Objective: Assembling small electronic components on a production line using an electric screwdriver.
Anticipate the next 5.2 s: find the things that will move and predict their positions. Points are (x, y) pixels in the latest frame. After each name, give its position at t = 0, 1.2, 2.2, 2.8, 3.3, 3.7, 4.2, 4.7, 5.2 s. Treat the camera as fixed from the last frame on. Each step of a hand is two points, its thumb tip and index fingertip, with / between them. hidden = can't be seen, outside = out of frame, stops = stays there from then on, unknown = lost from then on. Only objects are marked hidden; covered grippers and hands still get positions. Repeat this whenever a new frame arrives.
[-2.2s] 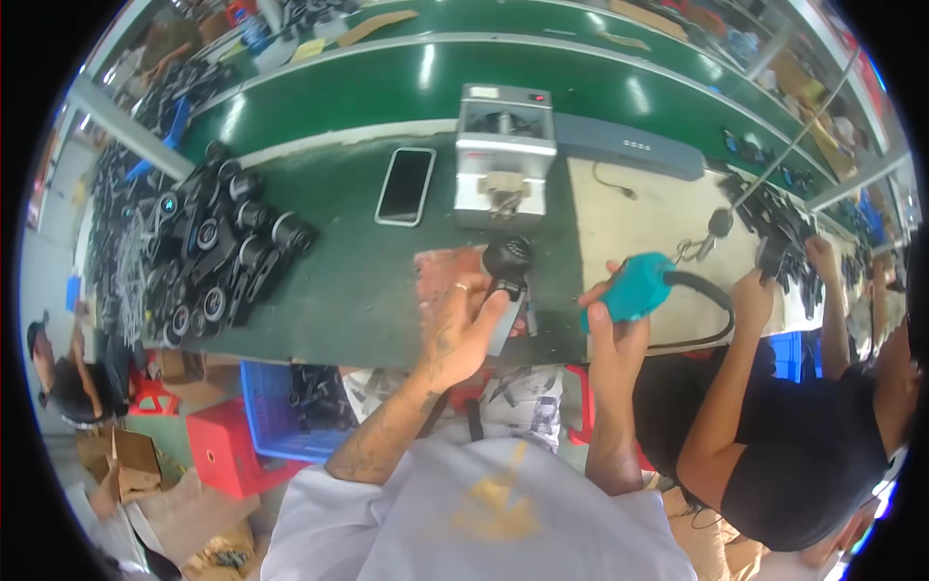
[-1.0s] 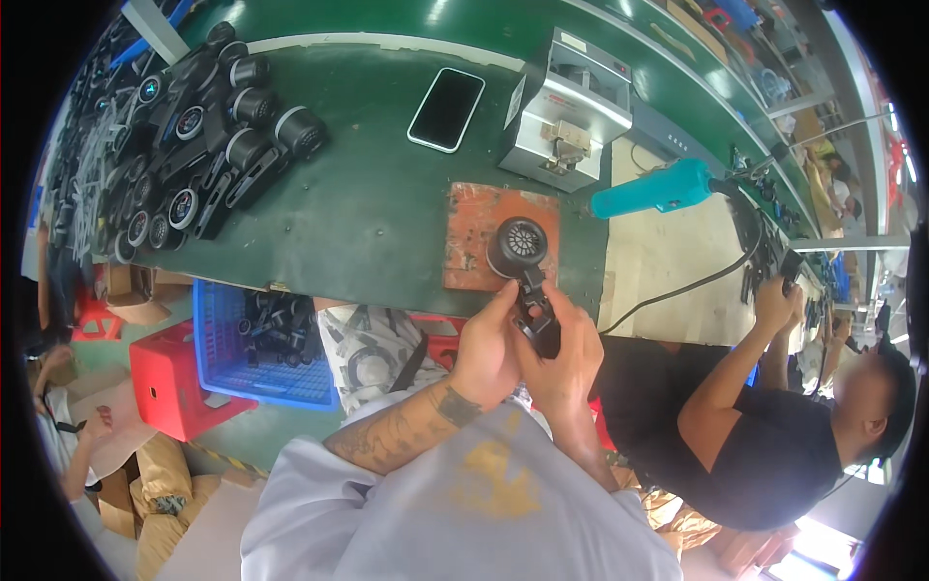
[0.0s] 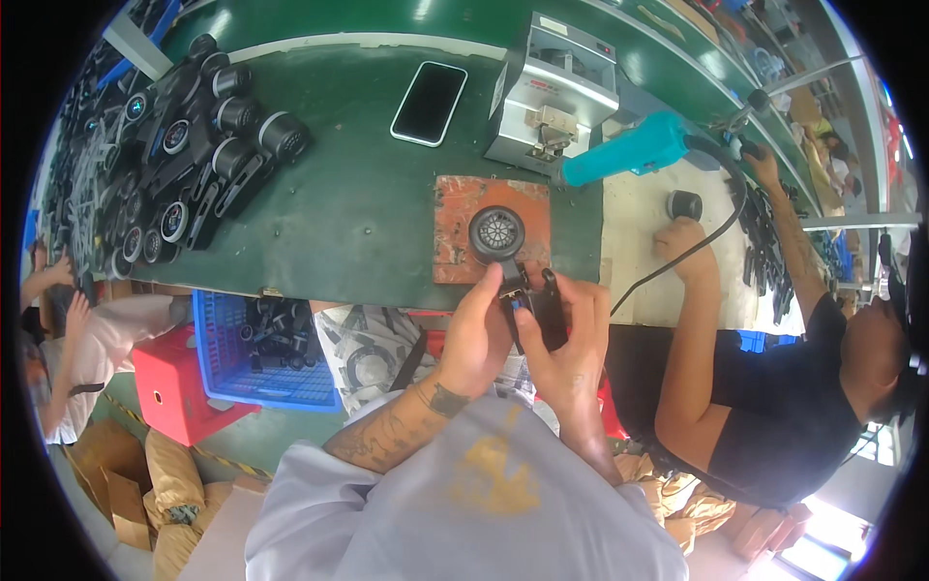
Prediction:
teal electric screwdriver: (629, 151) (629, 151) (633, 157) (706, 196) (636, 104) (657, 150) (639, 156) (657, 114) (654, 132)
black handheld fan: (511, 269) (476, 260) (521, 206) (553, 223) (542, 216) (542, 214) (540, 216) (542, 212) (547, 211)
left hand: (499, 272)/(534, 267) (479, 273)/(499, 246) (503, 246)/(503, 209) (532, 226)/(542, 200) (535, 235)/(541, 193) (536, 230)/(539, 193) (537, 232)/(538, 193) (533, 224)/(542, 191) (531, 216)/(537, 192)
right hand: (531, 314)/(559, 277) (489, 346)/(507, 340) (584, 170)/(621, 146) (706, 188)/(657, 163) (611, 96)/(589, 89) (630, 137)/(604, 132) (616, 149)/(589, 148) (631, 102)/(603, 94) (626, 117)/(598, 115)

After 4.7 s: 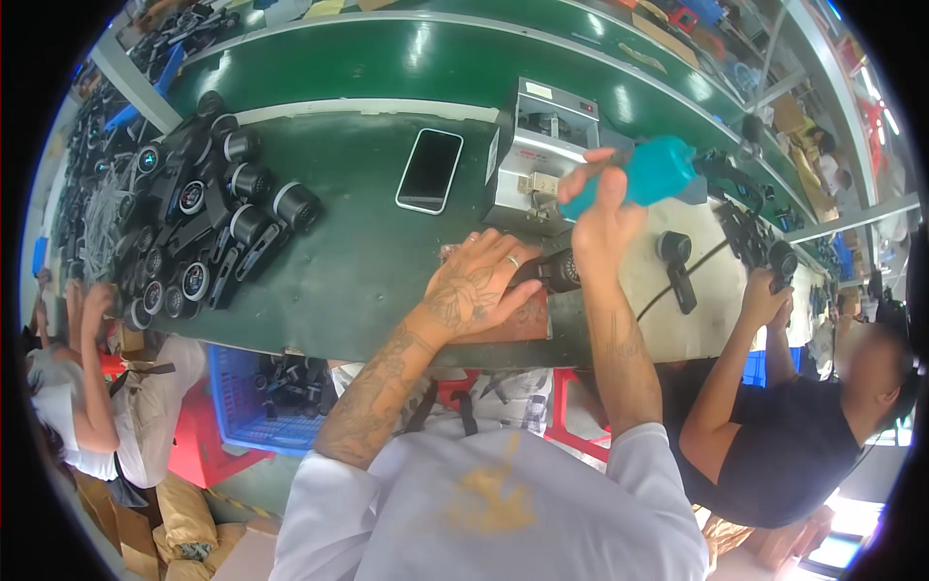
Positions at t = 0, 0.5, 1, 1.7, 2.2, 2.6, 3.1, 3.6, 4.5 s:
teal electric screwdriver: (636, 174) (636, 192) (637, 239) (674, 302) (664, 373) (655, 372) (674, 373) (675, 375) (689, 265)
black handheld fan: (539, 272) (543, 271) (538, 275) (553, 301) hidden hidden hidden hidden hidden
black handheld fan: (676, 267) (676, 267) (676, 267) (676, 267) (676, 267) (686, 270) (675, 263) (670, 266) (546, 278)
left hand: (531, 284)/(537, 252) (528, 277)/(533, 253) (529, 282)/(534, 258) (512, 310)/(516, 289) (235, 157)/(211, 145) (680, 287)/(667, 269) (675, 279)/(661, 257) (667, 279)/(658, 259) (524, 287)/(527, 261)
right hand: (611, 169)/(586, 160) (607, 184)/(583, 181) (613, 236)/(588, 226) (677, 296)/(631, 264) (644, 382)/(622, 343) (609, 387)/(609, 351) (633, 390)/(628, 357) (642, 391)/(635, 356) (685, 286)/(630, 243)

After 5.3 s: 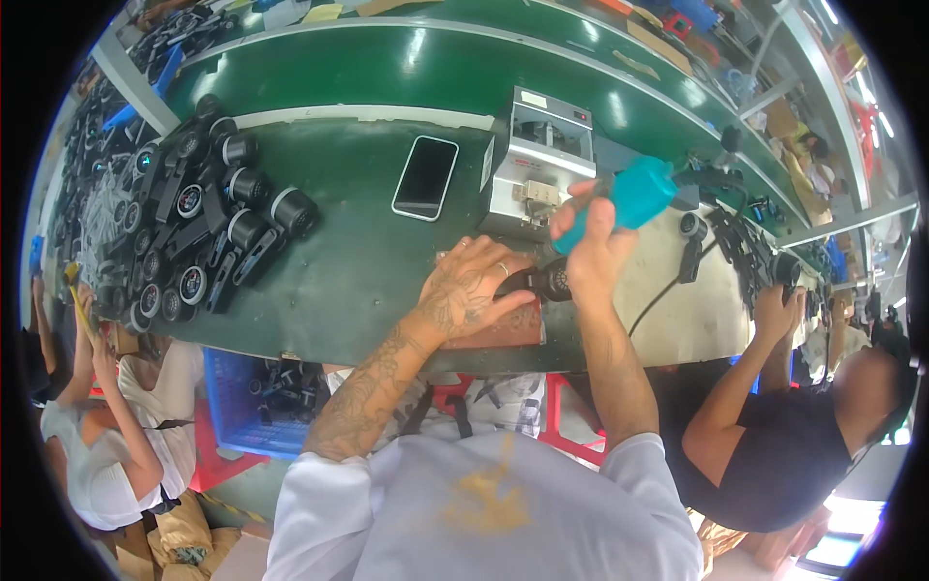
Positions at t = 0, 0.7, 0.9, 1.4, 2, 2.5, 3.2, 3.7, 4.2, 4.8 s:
teal electric screwdriver: (621, 202) (610, 219) (615, 206) (600, 167) (621, 247) (609, 247) (625, 367) (638, 402) (667, 360) (644, 284)
black handheld fan: (533, 280) (529, 281) (529, 280) (533, 278) (529, 283) (514, 280) hidden hidden hidden hidden
black handheld fan: hidden (655, 273) (655, 273) (655, 273) (655, 273) (655, 273) (655, 273) (656, 259) (589, 297) (541, 313)
left hand: (528, 297)/(528, 261) (528, 295)/(526, 261) (528, 295)/(527, 262) (519, 287)/(525, 261) (518, 289)/(526, 264) (516, 289)/(519, 265) (208, 182)/(170, 170) (665, 275)/(647, 251) (563, 312)/(570, 291) (526, 326)/(519, 308)
right hand: (600, 192)/(572, 189) (589, 222)/(564, 221) (595, 204)/(572, 199) (579, 162)/(559, 167) (595, 248)/(574, 237) (588, 254)/(563, 244) (614, 387)/(587, 355) (623, 427)/(599, 383) (661, 378)/(624, 339) (637, 299)/(591, 253)

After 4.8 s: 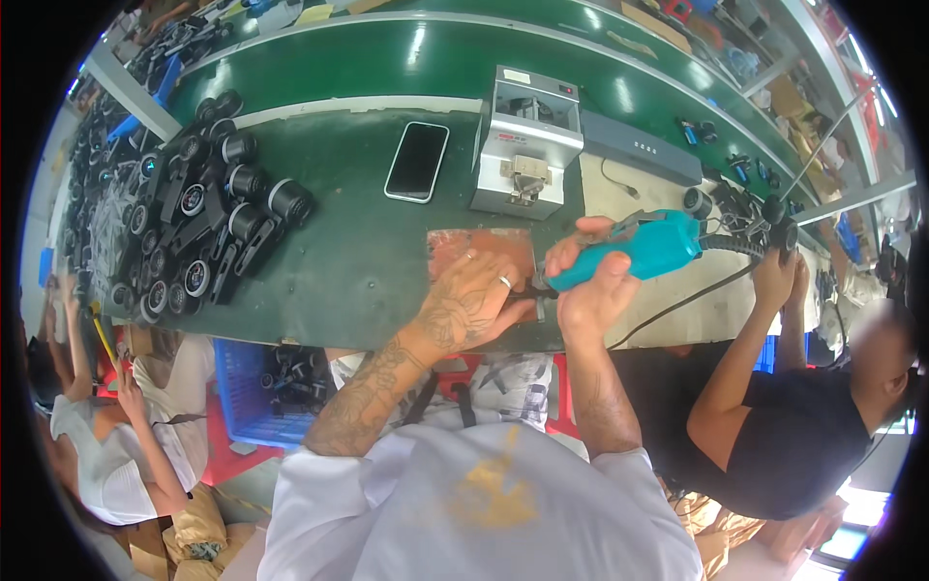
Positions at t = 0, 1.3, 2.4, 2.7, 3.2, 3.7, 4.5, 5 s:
teal electric screwdriver: (636, 250) (634, 238) (614, 182) (606, 189) (604, 180) (591, 140) (610, 215) (603, 217)
black handheld fan: (534, 288) (532, 279) (528, 259) (526, 259) (526, 258) (528, 259) (526, 261) (519, 254)
left hand: (522, 303)/(513, 284) (525, 290)/(520, 269) (524, 276)/(522, 240) (526, 275)/(524, 240) (523, 272)/(517, 240) (521, 264)/(523, 240) (518, 268)/(521, 243) (514, 268)/(517, 243)
right hand: (626, 263)/(581, 222) (620, 254)/(581, 209) (593, 182)/(567, 173) (584, 191)/(562, 184) (582, 180)/(562, 178) (560, 143)/(548, 137) (589, 219)/(564, 209) (580, 223)/(559, 219)

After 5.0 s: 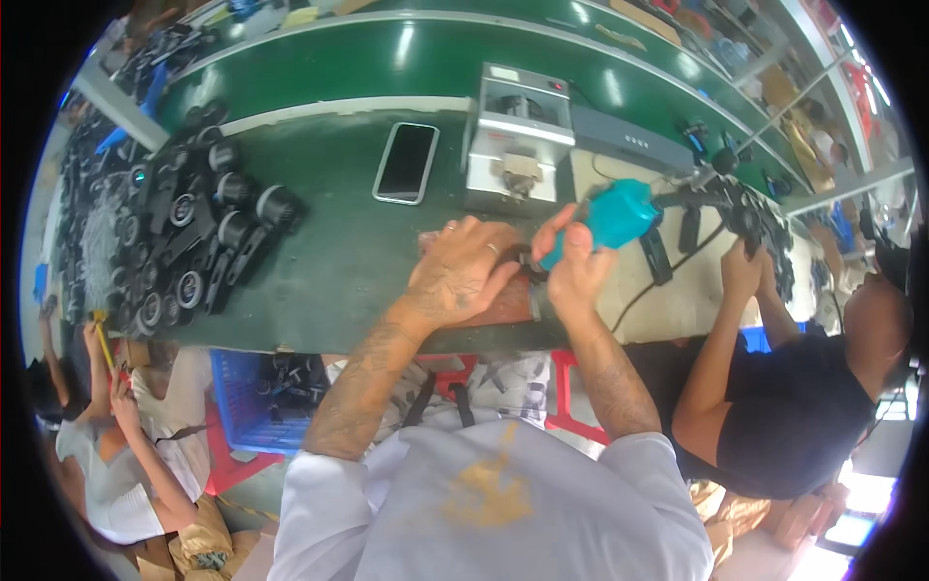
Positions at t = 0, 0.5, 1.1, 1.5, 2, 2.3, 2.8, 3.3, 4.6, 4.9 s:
teal electric screwdriver: (605, 221) (658, 352) (645, 374) (664, 380) (652, 353) (633, 308) (643, 180) (592, 137) (602, 195) (603, 138)
black handheld fan: (655, 251) (655, 251) (655, 251) (657, 237) (572, 258) (535, 273) (532, 270) (529, 265) stops
left hand: (516, 271)/(519, 246) (229, 205)/(214, 194) (649, 263)/(630, 246) (656, 249)/(639, 228) (553, 279)/(561, 251) (513, 294)/(516, 269) (517, 275)/(516, 253) (530, 280)/(525, 246) (529, 281)/(524, 245) (517, 269)/(525, 242)
right hand: (582, 227)/(561, 223) (652, 366)/(615, 330) (623, 406)/(599, 354) (646, 408)/(625, 362) (638, 372)/(618, 333) (620, 321)/(590, 295) (632, 183)/(590, 159) (568, 137)/(549, 138) (581, 195)/(558, 195) (576, 135)/(556, 133)

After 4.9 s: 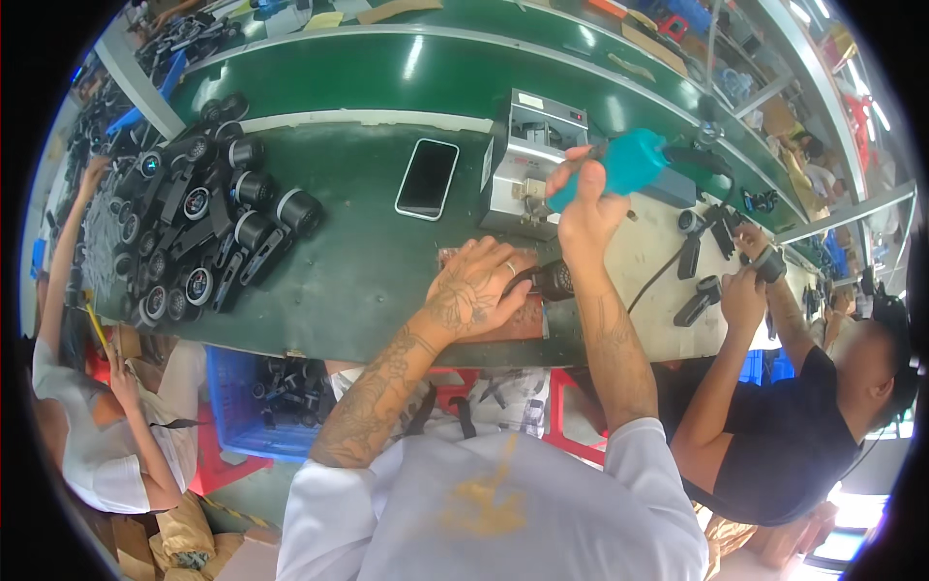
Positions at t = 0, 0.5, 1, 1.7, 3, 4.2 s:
teal electric screwdriver: (615, 167) (631, 202) (625, 245) (632, 261) (638, 409) (658, 216)
black handheld fan: (536, 279) (538, 280) (534, 284) (543, 299) hidden hidden
black handheld fan: (698, 301) (698, 301) (698, 301) (698, 301) (700, 294) (542, 284)
left hand: (525, 286)/(533, 261) (524, 286)/(531, 262) (526, 289)/(532, 265) (527, 307)/(533, 287) (699, 327)/(692, 299) (526, 291)/(532, 271)
right hand: (592, 164)/(571, 159) (608, 195)/(579, 194) (604, 246)/(579, 234) (634, 260)/(597, 251) (623, 424)/(619, 400) (648, 216)/(609, 190)

